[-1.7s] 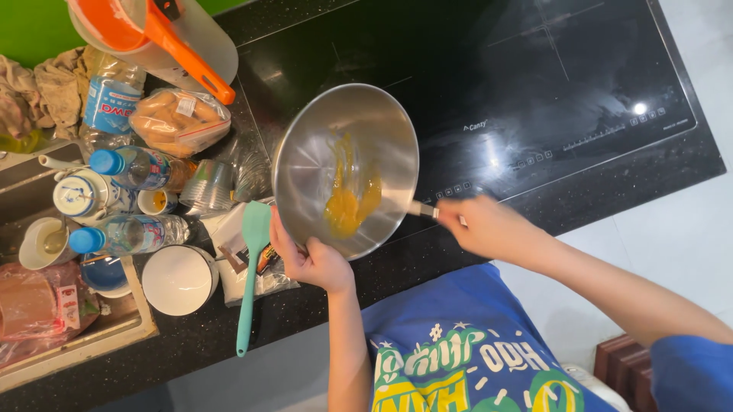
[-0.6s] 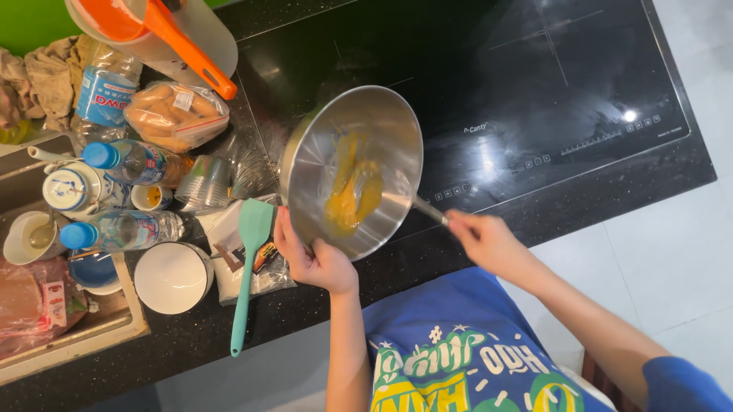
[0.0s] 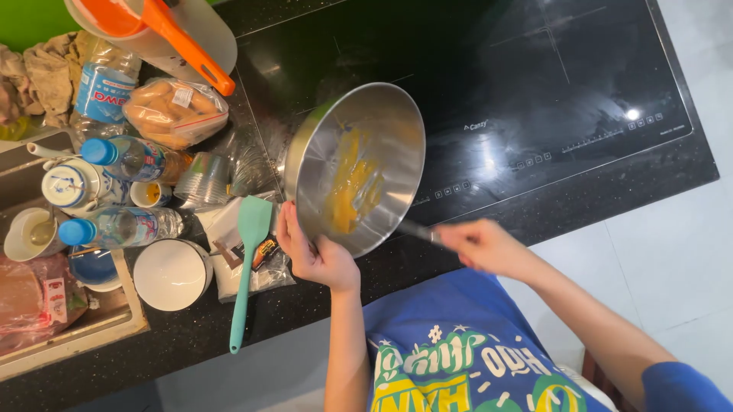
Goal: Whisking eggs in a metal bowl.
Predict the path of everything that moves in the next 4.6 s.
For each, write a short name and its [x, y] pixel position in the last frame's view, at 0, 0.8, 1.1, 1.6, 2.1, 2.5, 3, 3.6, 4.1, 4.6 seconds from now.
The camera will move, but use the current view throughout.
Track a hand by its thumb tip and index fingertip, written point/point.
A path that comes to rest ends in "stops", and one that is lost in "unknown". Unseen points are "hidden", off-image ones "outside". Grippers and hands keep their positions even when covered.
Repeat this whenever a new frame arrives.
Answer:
metal wire whisk: [417, 231] [408, 232] [412, 220] [426, 186] [439, 200] [453, 149] [456, 163] [453, 158] [451, 189] [437, 195]
left hand: [315, 234]/[292, 205] [311, 236]/[283, 205] [308, 235]/[280, 206] [305, 236]/[273, 207] [303, 235]/[274, 204] [306, 241]/[278, 209] stops
right hand: [446, 237]/[433, 232] [438, 241]/[430, 234] [445, 236]/[435, 220] [458, 192]/[457, 174] [457, 195]/[471, 202] [468, 132]/[483, 147] [480, 143]/[494, 160] [479, 143]/[493, 160] [475, 179]/[486, 194] [466, 188]/[479, 203]

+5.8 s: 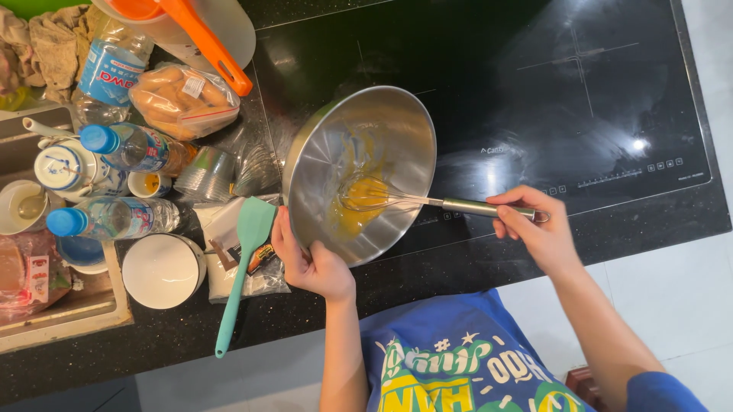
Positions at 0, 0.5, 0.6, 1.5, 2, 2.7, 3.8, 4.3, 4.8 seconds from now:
metal wire whisk: [442, 204] [428, 223] [424, 234] [419, 242] [413, 251] [412, 247] [425, 220] [422, 229] [413, 246]
right hand: [500, 212]/[492, 205] [464, 244]/[449, 219] [463, 256]/[448, 235] [457, 270]/[446, 248] [453, 276]/[438, 256] [452, 270]/[438, 248] [455, 248]/[448, 225] [450, 255]/[442, 229] [450, 268]/[436, 249]

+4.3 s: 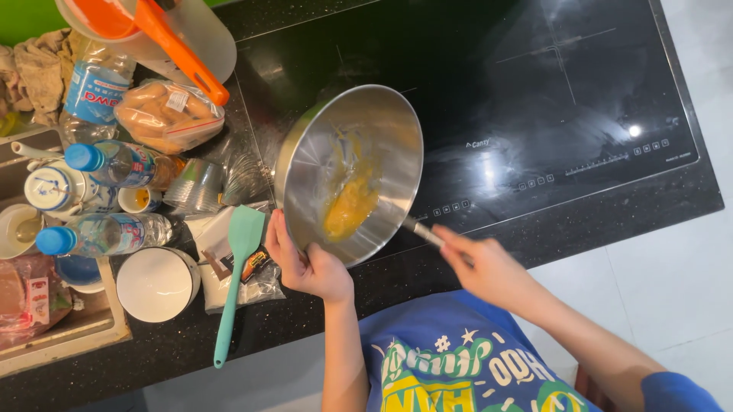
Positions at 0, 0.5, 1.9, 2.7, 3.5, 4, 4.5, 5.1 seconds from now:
metal wire whisk: [415, 227] [408, 244] [417, 224] [410, 249] [413, 237] [417, 225] [426, 199] [420, 201]
right hand: [444, 251]/[435, 225] [446, 264]/[431, 246] [461, 241]/[448, 225] [450, 266]/[438, 258] [450, 264]/[446, 274] [459, 246]/[448, 220] [465, 234]/[452, 210] [454, 221]/[437, 198]

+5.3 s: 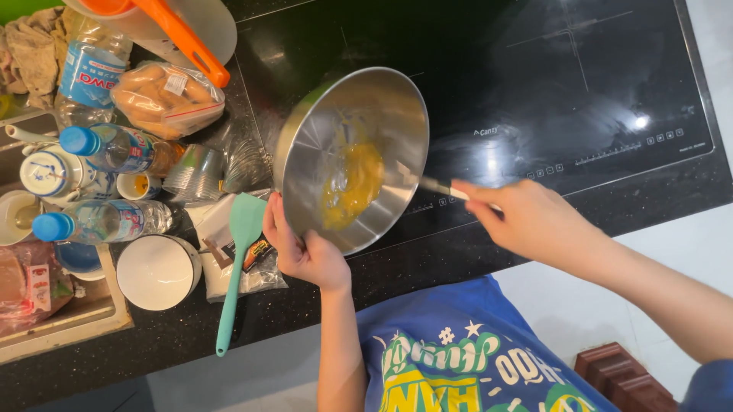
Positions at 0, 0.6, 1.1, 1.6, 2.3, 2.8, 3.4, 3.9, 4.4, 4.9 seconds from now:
metal wire whisk: [428, 184] [410, 212] [412, 231] [405, 233] [411, 238] [416, 240] [433, 208] [419, 236] [425, 220] [422, 217]
left hand: [307, 231]/[279, 198] [307, 229]/[279, 198] [305, 233]/[275, 200] [307, 232]/[278, 200] [316, 226]/[297, 192] [312, 228]/[287, 194] stops
right hand: [464, 219]/[445, 194] [451, 246]/[432, 214] [458, 274]/[446, 244] [441, 267]/[433, 258] [449, 269]/[441, 242] [462, 274]/[451, 245] [474, 236]/[463, 217] [461, 258]/[448, 240] [466, 257]/[450, 244] [468, 231]/[452, 217]

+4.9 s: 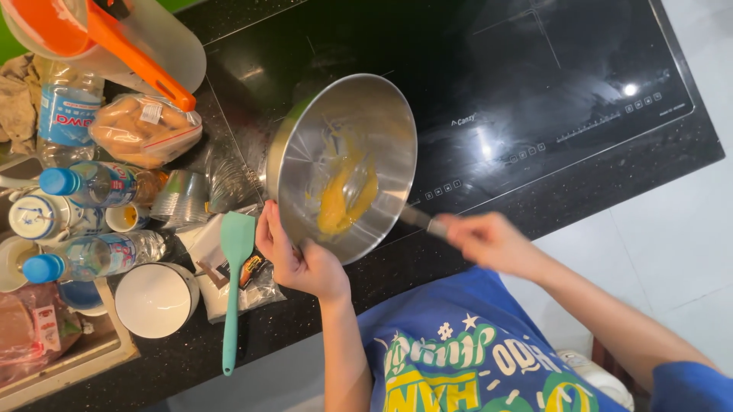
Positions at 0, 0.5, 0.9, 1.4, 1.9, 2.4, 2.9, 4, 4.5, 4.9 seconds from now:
metal wire whisk: [412, 216] [405, 235] [416, 209] [424, 179] [436, 193] [417, 205] [412, 217] [403, 239] [400, 239] [424, 193]
right hand: [459, 226]/[443, 213] [449, 249]/[431, 239] [458, 236]/[441, 214] [455, 189]/[451, 176] [471, 213]/[458, 202] [454, 218]/[435, 216] [451, 234]/[433, 236] [445, 265]/[433, 238] [440, 270]/[431, 243] [462, 215]/[455, 181]

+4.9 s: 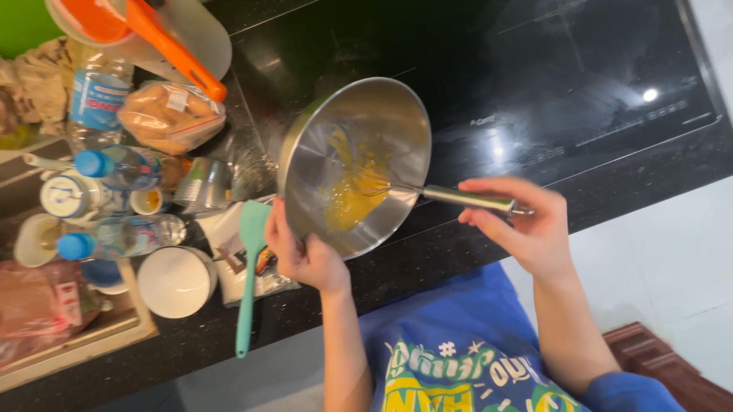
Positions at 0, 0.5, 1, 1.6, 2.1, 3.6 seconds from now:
stainless steel mixing bowl: [355, 168] [350, 169] [340, 171] [339, 171] [343, 168] [335, 166]
metal wire whisk: [435, 193] [437, 204] [428, 201] [427, 193] [416, 198] [394, 196]
left hand: [308, 232]/[281, 202] [310, 236]/[283, 206] [315, 242]/[285, 213] [306, 240]/[277, 211] [303, 231]/[276, 197] [307, 234]/[262, 203]
right hand: [472, 216]/[466, 182] [474, 193]/[487, 210] [464, 182]/[480, 196] [462, 182]/[469, 188] [467, 208]/[447, 185] [446, 211]/[427, 189]

